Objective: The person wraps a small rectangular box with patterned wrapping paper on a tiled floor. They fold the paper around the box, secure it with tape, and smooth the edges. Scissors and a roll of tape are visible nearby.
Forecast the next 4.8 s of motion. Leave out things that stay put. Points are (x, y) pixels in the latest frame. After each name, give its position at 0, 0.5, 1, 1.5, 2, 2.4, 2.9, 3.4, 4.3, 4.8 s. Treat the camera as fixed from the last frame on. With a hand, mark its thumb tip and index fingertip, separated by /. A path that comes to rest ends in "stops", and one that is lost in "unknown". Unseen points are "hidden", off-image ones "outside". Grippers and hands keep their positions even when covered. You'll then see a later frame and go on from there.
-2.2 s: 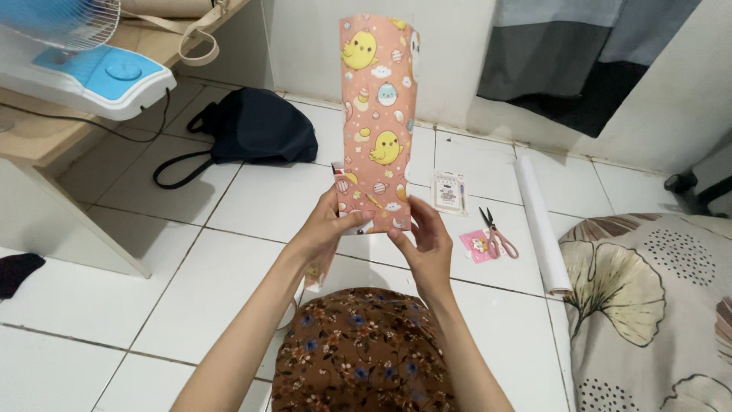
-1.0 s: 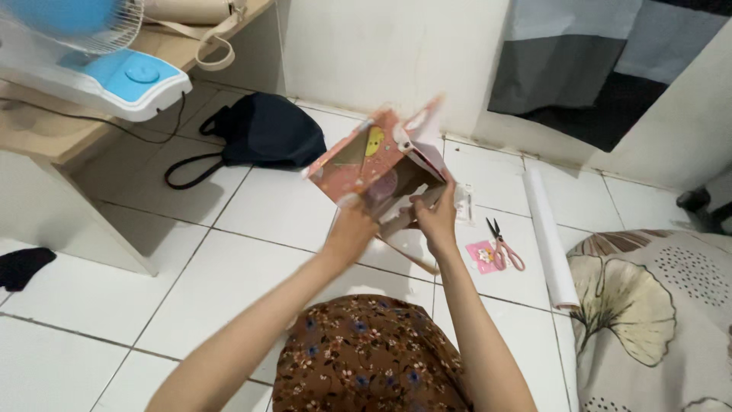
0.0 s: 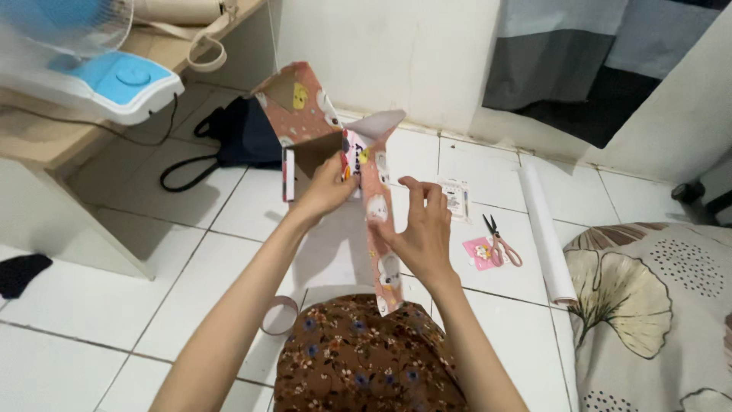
small box with pink patterned wrapping paper: (337, 177) (346, 179) (356, 182) (364, 183) (357, 191) (360, 190) (367, 199) (364, 197) (359, 203) (344, 248)
left hand: (358, 178)/(357, 162) (368, 183)/(368, 160) (373, 181)/(377, 161) (378, 188)/(380, 154) (380, 186)/(380, 163) (384, 203)/(372, 164) (370, 190)/(379, 181) (370, 171)/(381, 194) (365, 220)/(365, 216) (283, 311)/(282, 303)
right hand: (379, 224)/(406, 187) (422, 181)/(399, 170) (419, 173)/(397, 162) (424, 169)/(391, 166) (395, 182)/(409, 161) (408, 175)/(398, 161) (403, 170)/(391, 159) (386, 171)/(399, 151) (384, 256)/(388, 254) (404, 272)/(403, 261)

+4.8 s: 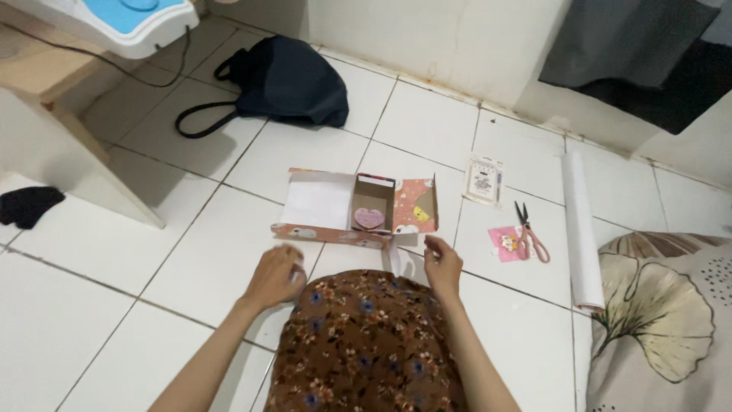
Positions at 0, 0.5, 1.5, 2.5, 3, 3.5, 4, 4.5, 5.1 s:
roll of white tape: (293, 278) (362, 213) (363, 180) (386, 196) (390, 198) (390, 185) (385, 189) (378, 188) (380, 200)
left hand: (298, 274)/(298, 265) (355, 216)/(363, 198) (370, 190)/(368, 175) (393, 178)/(384, 177) (401, 180)/(392, 177) (405, 170)/(392, 168) (401, 175)/(395, 168) (395, 176)/(389, 171) (393, 177)/(385, 180)
right hand: (429, 250)/(428, 237) (356, 228)/(367, 193) (381, 176)/(387, 142) (410, 181)/(407, 173) (434, 170)/(448, 128) (409, 172)/(409, 140) (406, 173)/(412, 164) (402, 178)/(404, 171) (398, 187)/(403, 183)

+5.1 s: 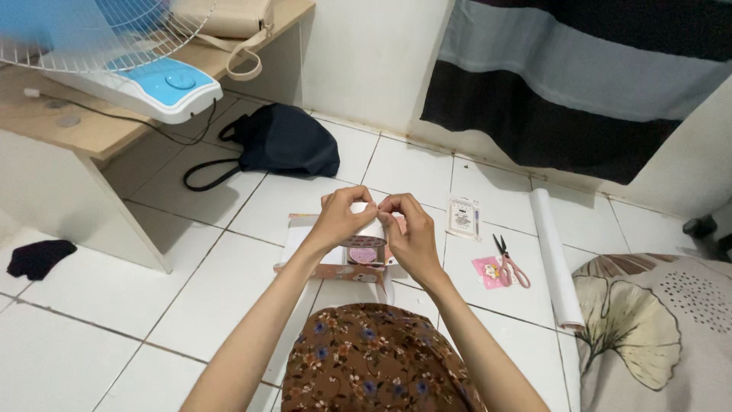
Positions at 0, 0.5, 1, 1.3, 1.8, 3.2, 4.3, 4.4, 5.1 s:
small box with pink patterned wrapping paper: (366, 256) (366, 256) (366, 256) (366, 256) (366, 256) (401, 218) (403, 252) (403, 254) (395, 253)
roll of white tape: (366, 225) (365, 229) (360, 237) (353, 243) hidden hidden hidden hidden hidden
left hand: (376, 208)/(369, 211) (378, 218)/(370, 219) (371, 235)/(365, 227) (365, 242)/(358, 232) (321, 269)/(316, 262) (388, 194)/(393, 188) (392, 214)/(404, 205) (392, 214)/(404, 205) (385, 215)/(396, 208)
right hand: (380, 214)/(384, 211) (383, 215)/(385, 216) (379, 226)/(379, 228) (371, 231)/(371, 232) (402, 232)/(405, 226) (417, 192)/(416, 193) (403, 204)/(405, 204) (401, 204)/(403, 205) (391, 203)/(403, 202)

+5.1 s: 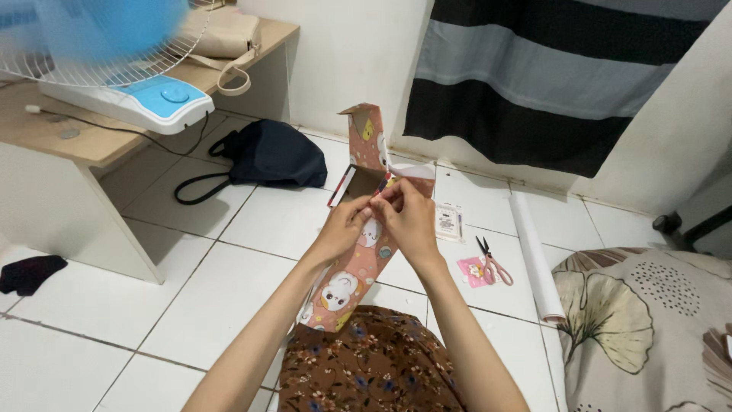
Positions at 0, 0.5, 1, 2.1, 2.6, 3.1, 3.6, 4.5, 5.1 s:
right hand: (374, 197)/(386, 196) (373, 201)/(387, 186) (386, 194)/(393, 185) (382, 206)/(389, 191) (380, 207)/(394, 183) (389, 193)/(410, 180) (446, 231)/(464, 222) (395, 206)/(386, 200) (391, 219)/(381, 202)

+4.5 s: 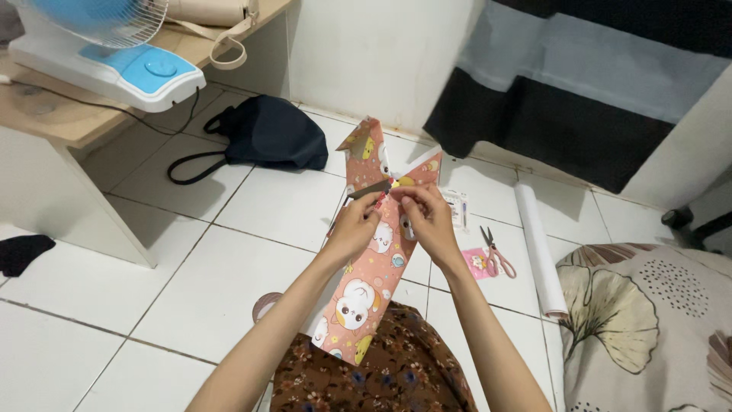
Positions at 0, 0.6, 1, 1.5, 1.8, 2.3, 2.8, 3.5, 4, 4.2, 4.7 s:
left hand: (376, 213)/(385, 195) (375, 215)/(384, 197) (378, 213)/(387, 196) (373, 198)/(382, 204) (375, 196)/(383, 201) (374, 196)/(382, 200) (373, 200)/(379, 205) (367, 198)/(372, 198) (374, 201)/(379, 201) (374, 201)/(385, 200) (365, 192)/(379, 193)
right hand: (404, 199)/(394, 192) (400, 213)/(389, 195) (390, 215)/(383, 196) (387, 218)/(377, 197) (400, 208)/(384, 195) (402, 199)/(382, 193) (401, 205)/(383, 198) (408, 201)/(396, 185) (398, 210)/(385, 192) (405, 194)/(391, 182) (411, 203)/(423, 168)

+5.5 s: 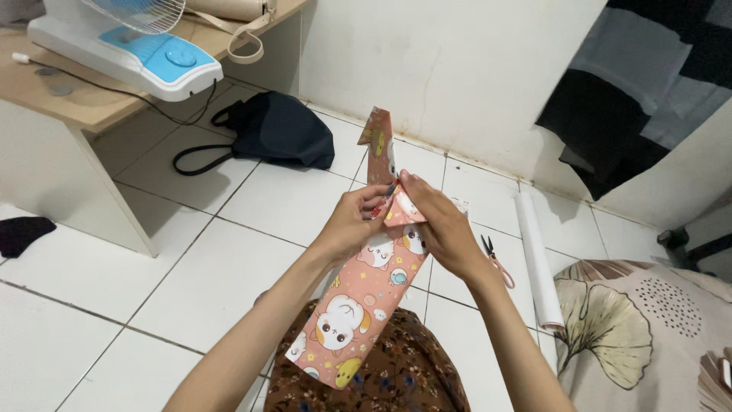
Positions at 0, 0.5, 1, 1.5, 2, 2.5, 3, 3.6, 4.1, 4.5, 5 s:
small box with pink patterned wrapping paper: (385, 231) (383, 232) (377, 226) (384, 224) (384, 225) (381, 224) (380, 223) (388, 211) (387, 204) (405, 204) (399, 176)
left hand: (395, 214)/(397, 191) (390, 209)/(397, 193) (392, 217)/(396, 190) (391, 207)/(393, 185) (389, 210)/(395, 186) (385, 208)/(389, 187) (379, 218)/(380, 184) (373, 199)/(388, 170) (373, 186)/(380, 168) (389, 190)/(393, 163) (432, 219)/(439, 199)
right hand: (420, 216)/(404, 175) (420, 226)/(406, 177) (410, 213)/(411, 176) (421, 214)/(411, 188) (408, 218)/(403, 187) (406, 217)/(401, 185) (400, 222)/(387, 185) (364, 232)/(379, 190) (365, 253)/(357, 224) (415, 195)/(444, 159) (452, 207)/(421, 192)

